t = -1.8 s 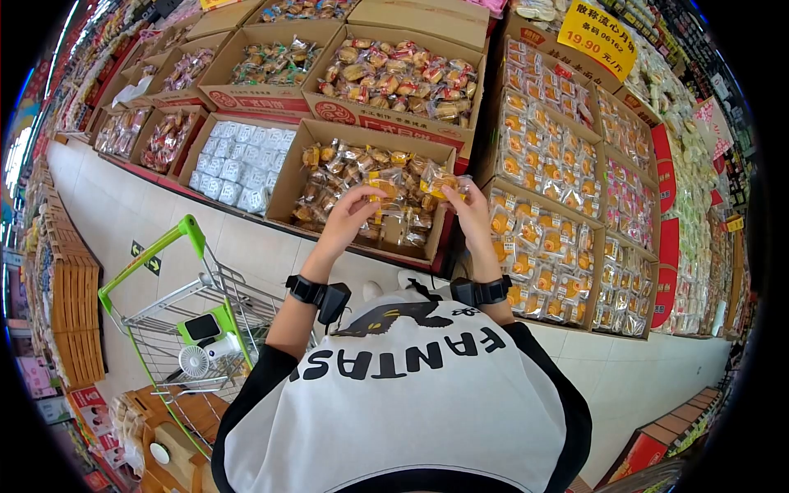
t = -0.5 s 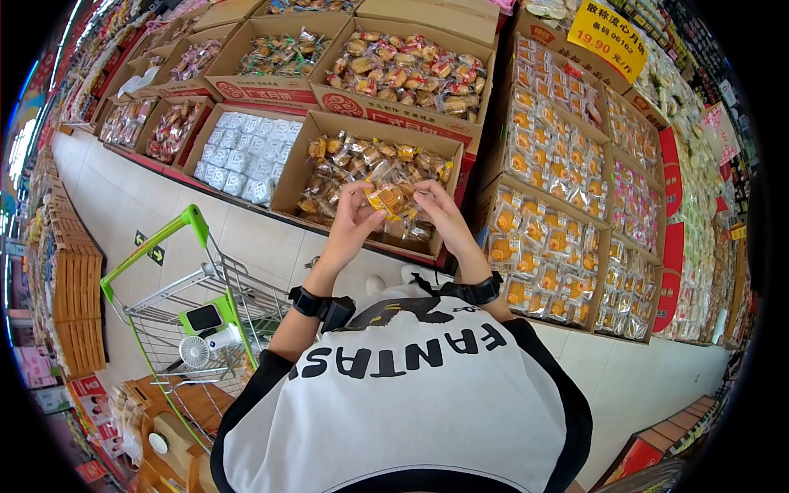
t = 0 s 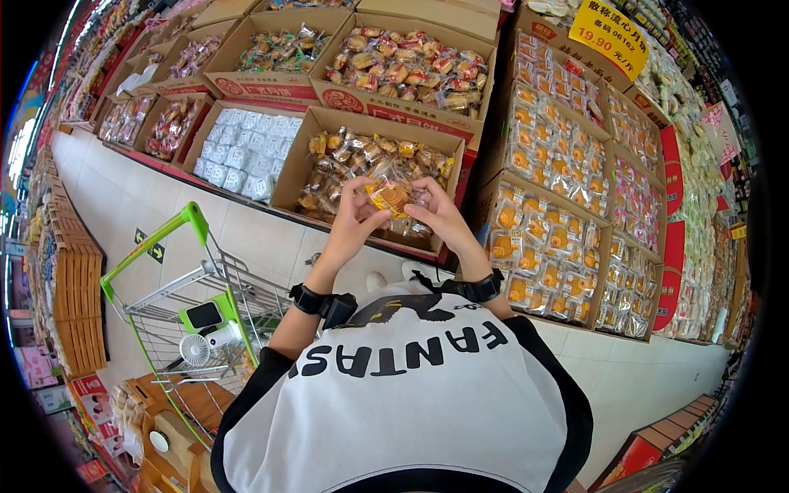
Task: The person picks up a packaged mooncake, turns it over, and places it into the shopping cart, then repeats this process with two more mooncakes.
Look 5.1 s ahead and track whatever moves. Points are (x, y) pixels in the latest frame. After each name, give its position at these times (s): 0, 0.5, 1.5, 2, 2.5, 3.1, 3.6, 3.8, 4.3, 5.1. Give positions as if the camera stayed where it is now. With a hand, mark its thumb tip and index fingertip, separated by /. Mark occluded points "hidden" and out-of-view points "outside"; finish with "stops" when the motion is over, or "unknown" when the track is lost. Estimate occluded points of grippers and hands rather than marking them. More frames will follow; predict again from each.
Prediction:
mooncake in clear and yellow wrapper: (390, 197) (392, 205) (300, 253) (251, 319) (251, 368) (240, 418) hidden hidden hidden hidden
mooncake in clear and yellow wrapper: (402, 187) (402, 194) (292, 236) (240, 311) (240, 365) (231, 406) hidden hidden hidden hidden
left hand: (387, 210)/(372, 180) (389, 218)/(377, 192) (303, 266)/(280, 230) (264, 330)/(238, 313) (263, 374)/(242, 368) (243, 420)/(241, 416) (248, 398)/(246, 392) (246, 374)/(245, 367) (255, 311)/(258, 304) (318, 251)/(317, 238)
right hand: (406, 204)/(409, 186) (399, 212)/(410, 183) (308, 261)/(295, 220) (254, 323)/(234, 300) (252, 371)/(231, 357) (238, 401)/(224, 393) (258, 389)/(255, 390) (260, 370)/(253, 372) (269, 299)/(261, 296) (372, 200)/(368, 195)

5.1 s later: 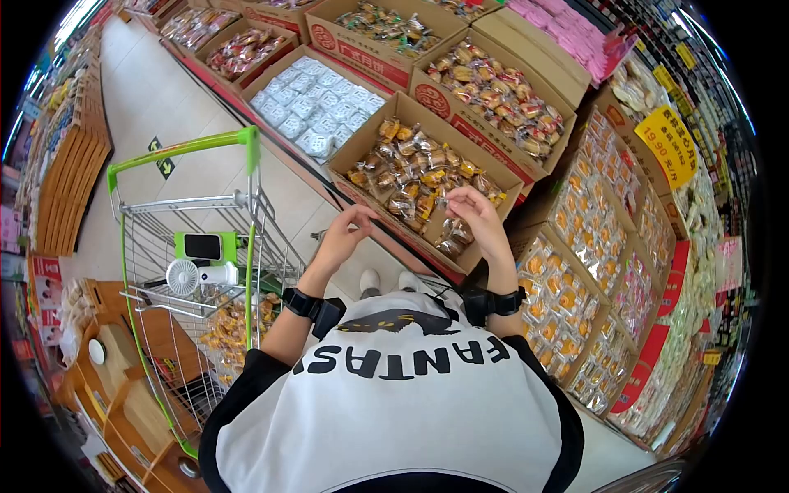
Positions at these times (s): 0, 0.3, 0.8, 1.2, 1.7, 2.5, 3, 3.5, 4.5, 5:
mooncake in clear and yellow wrapper: hidden hidden hidden hidden hidden (482, 198) (476, 220) (495, 212) (511, 217) (510, 219)
left hand: (369, 228)/(376, 216) (402, 218)/(409, 208) (454, 226)/(457, 221) (460, 229)/(460, 224) (465, 226)/(469, 226) (465, 218)/(482, 212) (449, 222)/(454, 224) (449, 219)/(450, 221) (462, 236)/(458, 240) (467, 238)/(464, 242)
right hand: (452, 202)/(448, 196) (485, 201)/(479, 198) (505, 210)/(499, 207) (516, 213)/(511, 208) (509, 213)/(504, 208) (500, 200)/(494, 192) (478, 216)/(478, 199) (500, 214)/(507, 202) (518, 217)/(522, 207) (514, 219)/(520, 210)

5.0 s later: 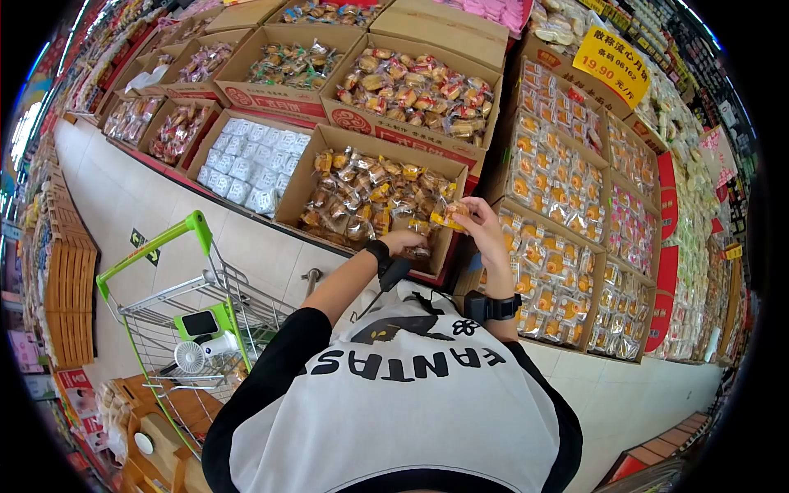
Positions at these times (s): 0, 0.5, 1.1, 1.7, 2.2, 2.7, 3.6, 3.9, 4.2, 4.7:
mooncake in clear and yellow wrapper: (452, 213) (452, 214) (451, 210) (425, 216) (402, 218) (407, 223) (396, 213) (390, 212) (383, 217) (322, 257)
mooncake in clear and yellow wrapper: hidden hidden (383, 237) (384, 236) (385, 234) (387, 229) (383, 224) (382, 225) (377, 229) (326, 273)
left hand: (429, 240)/(430, 244) (417, 238)/(421, 244) (397, 227)/(408, 218) (376, 248)/(403, 236) (383, 233)/(377, 208) (385, 240)/(376, 221) (376, 227)/(366, 215) (374, 227)/(364, 225) (368, 233)/(358, 227) (329, 285)/(304, 236)
right hand: (456, 213)/(461, 200) (458, 212)/(463, 201) (461, 205)/(462, 199) (446, 200)/(434, 198) (422, 209)/(414, 204) (418, 212)/(411, 204) (393, 245)/(402, 201) (385, 251)/(395, 202) (376, 247)/(387, 206) (335, 283)/(321, 245)

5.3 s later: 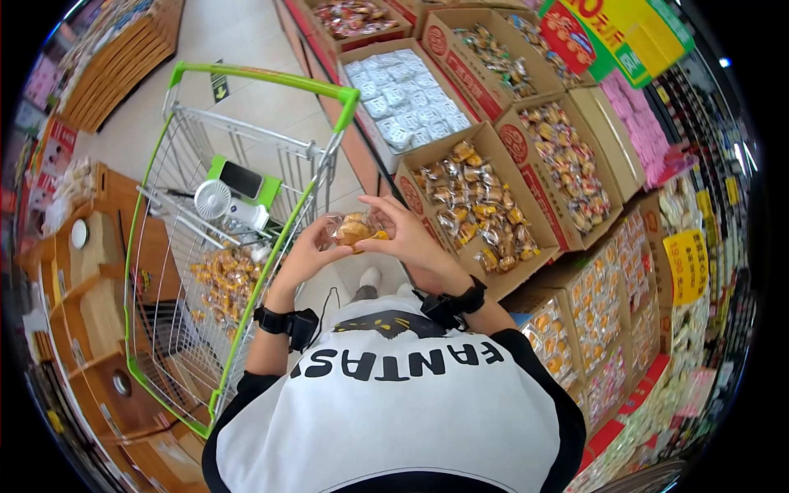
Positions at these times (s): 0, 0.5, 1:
mooncake in clear and yellow wrapper: (357, 223) (281, 274) hidden
mooncake in clear and yellow wrapper: (351, 233) (281, 287) hidden
left hand: (350, 248)/(346, 216) (268, 286)/(276, 277) (194, 321)/(202, 309)
right hand: (361, 246)/(360, 198) (287, 279)/(279, 250) (247, 305)/(224, 272)

